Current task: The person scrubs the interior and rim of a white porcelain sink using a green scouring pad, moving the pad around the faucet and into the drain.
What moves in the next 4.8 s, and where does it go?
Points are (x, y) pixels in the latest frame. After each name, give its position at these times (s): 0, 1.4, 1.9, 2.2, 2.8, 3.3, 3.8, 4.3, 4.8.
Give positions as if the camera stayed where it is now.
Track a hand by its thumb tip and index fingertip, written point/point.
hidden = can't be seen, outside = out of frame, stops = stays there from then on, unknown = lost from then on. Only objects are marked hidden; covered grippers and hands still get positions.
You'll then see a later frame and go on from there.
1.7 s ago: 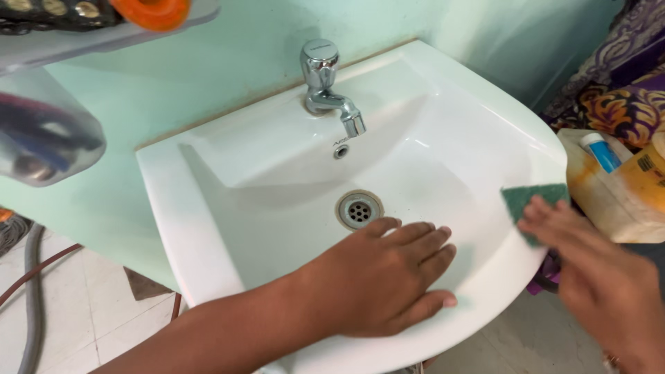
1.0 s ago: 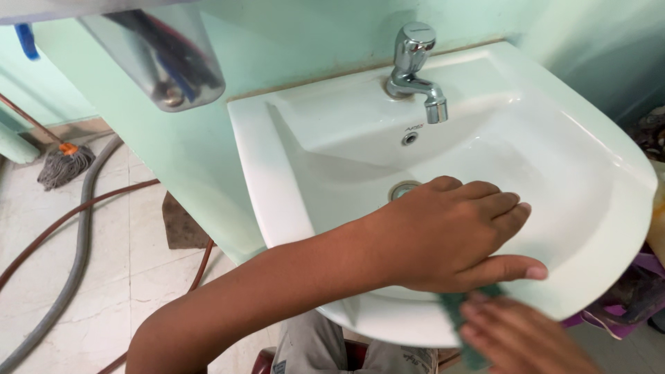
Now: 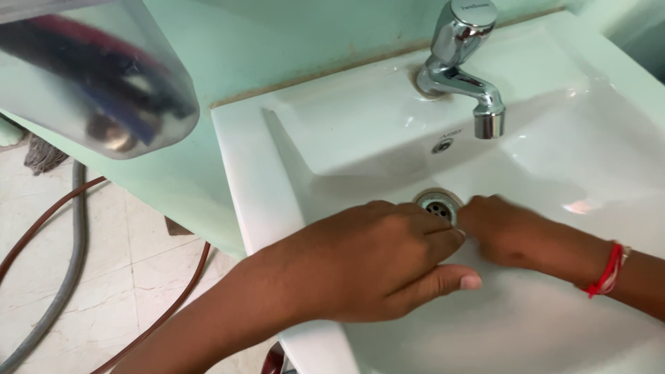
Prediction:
green scouring pad: hidden hidden hidden (447, 254) (436, 269) (426, 282) (456, 312) (412, 296) (534, 193)
left hand: (468, 282)/(439, 266) (491, 265)/(482, 233) (443, 266)/(479, 249) (447, 270)/(458, 258) (444, 268)/(466, 252) (442, 262)/(477, 233) (442, 260)/(471, 244) (447, 274)/(476, 239) (444, 263)/(481, 235)
right hand: (483, 240)/(474, 238) (405, 235)/(418, 234) (411, 231)/(403, 221) (450, 242)/(434, 244) (443, 268)/(439, 261) (429, 273)/(418, 269) (482, 321)/(462, 318) (433, 289)/(433, 281) (543, 190)/(546, 189)

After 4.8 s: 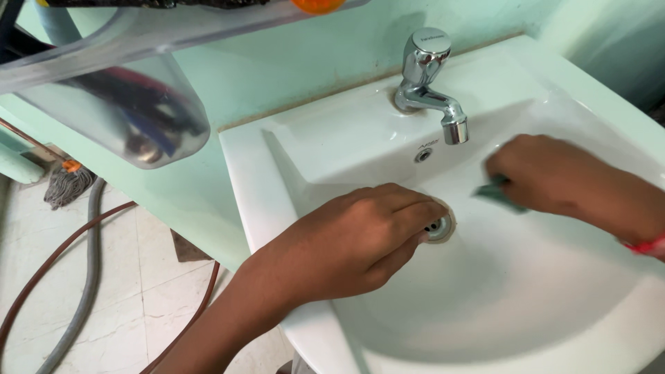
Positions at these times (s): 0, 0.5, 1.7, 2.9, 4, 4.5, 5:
green scouring pad: (499, 194) (430, 254) hidden hidden hidden (371, 277) (422, 239)
left hand: (410, 239)/(437, 216) (410, 240)/(432, 217) (407, 236)/(427, 226) (400, 204)/(404, 199) (399, 204)/(402, 192) (395, 211)/(394, 200) (390, 196)/(392, 187)
right hand: (506, 190)/(509, 190) (424, 234)/(434, 228) (439, 209)/(442, 207) (413, 214)/(411, 215) (385, 210)/(387, 200) (402, 261)/(387, 277) (387, 244)/(379, 245)

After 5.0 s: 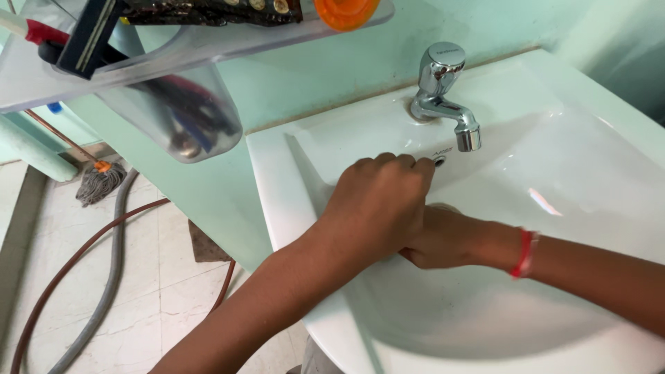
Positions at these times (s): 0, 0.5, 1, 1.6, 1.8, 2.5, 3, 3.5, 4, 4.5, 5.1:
green scouring pad: (434, 242) (481, 211) (523, 183) (494, 196) (482, 191) (461, 176) (470, 188) (468, 214) (427, 272) (412, 288) (417, 259)
left hand: (406, 197)/(407, 188) (409, 201)/(413, 192) (404, 202)/(408, 197) (406, 202)/(410, 201) (408, 205)/(410, 204) (404, 203)/(407, 202) (402, 204)/(406, 203) (403, 211)/(406, 211) (414, 223)/(410, 212) (398, 209)/(404, 205) (406, 210)/(405, 203)
right hand: (401, 245)/(392, 246) (433, 214)/(427, 215) (536, 180)/(522, 182) (525, 211)/(507, 213) (497, 194)/(477, 191) (489, 186)/(466, 183) (492, 195)/(476, 194) (481, 210)/(468, 209) (422, 261)/(415, 255) (447, 295)/(433, 305) (418, 255)/(405, 259)

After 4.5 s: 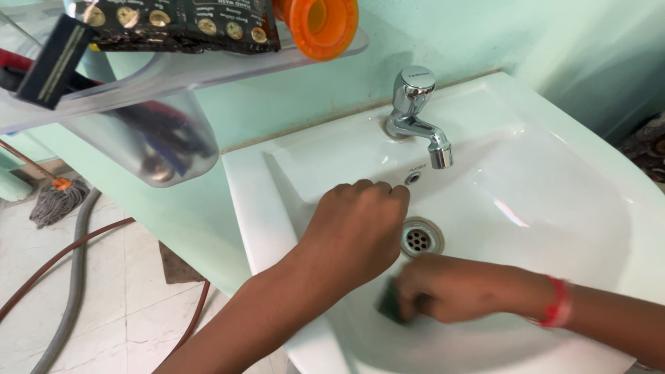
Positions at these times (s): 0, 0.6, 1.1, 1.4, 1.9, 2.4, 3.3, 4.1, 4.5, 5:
green scouring pad: (393, 301) (396, 272) (522, 192) (420, 243) (426, 230) (432, 217) (471, 245) (464, 239) (460, 236) (432, 218)
left hand: (376, 225)/(382, 220) (384, 225)/(383, 219) (377, 225)/(383, 223) (383, 221)/(383, 220) (386, 225)/(388, 224) (384, 222)/(384, 220) (386, 218)/(386, 217) (383, 223)/(381, 223) (384, 223)/(383, 222) (368, 241)/(370, 248)
right hand: (425, 306)/(413, 317) (397, 268)/(384, 272) (555, 182)/(537, 187) (439, 239)/(432, 242) (650, 118)/(653, 111) (453, 228)/(452, 232) (501, 245)/(480, 248) (477, 218)/(475, 217) (473, 237)/(469, 236) (449, 222)/(440, 219)

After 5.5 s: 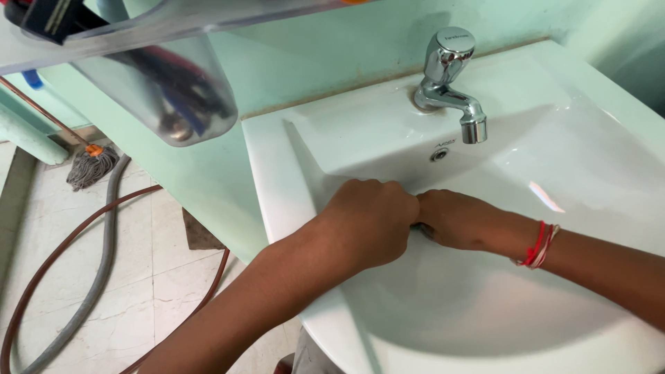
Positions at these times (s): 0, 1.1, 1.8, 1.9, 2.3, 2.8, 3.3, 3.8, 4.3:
green scouring pad: hidden hidden hidden hidden hidden hidden (453, 241) (408, 189) hidden
left hand: (385, 225)/(387, 233) (395, 226)/(386, 235) stops
right hand: (423, 227)/(409, 228) (468, 219)/(461, 213) (452, 191)/(449, 191) (457, 208)/(448, 205) (418, 232)/(413, 233) (440, 213)/(420, 207) (473, 228)/(455, 234) (440, 207)/(442, 209) (481, 223)/(477, 222)

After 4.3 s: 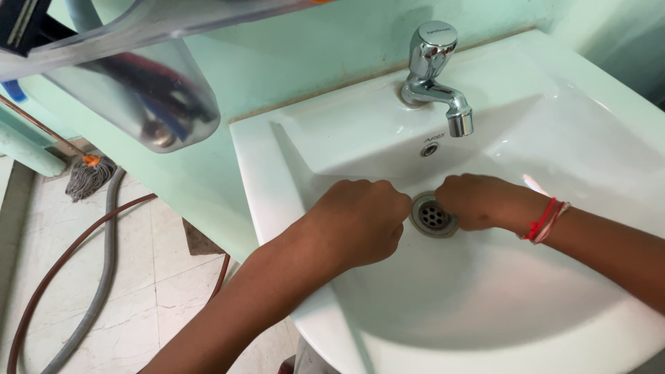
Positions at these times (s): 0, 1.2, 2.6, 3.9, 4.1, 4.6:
green scouring pad: hidden hidden (613, 262) (488, 203) (542, 238) (579, 108)
left hand: (385, 221)/(376, 231) (380, 225)/(377, 234) (373, 208)/(374, 211) (373, 213)/(374, 219) (373, 215)/(374, 223) (377, 221)/(375, 230)
right hand: (473, 214)/(469, 214) (410, 201)/(398, 199) (596, 251)/(576, 264) (515, 213)/(494, 215) (579, 235)/(569, 251) (614, 111)/(581, 107)

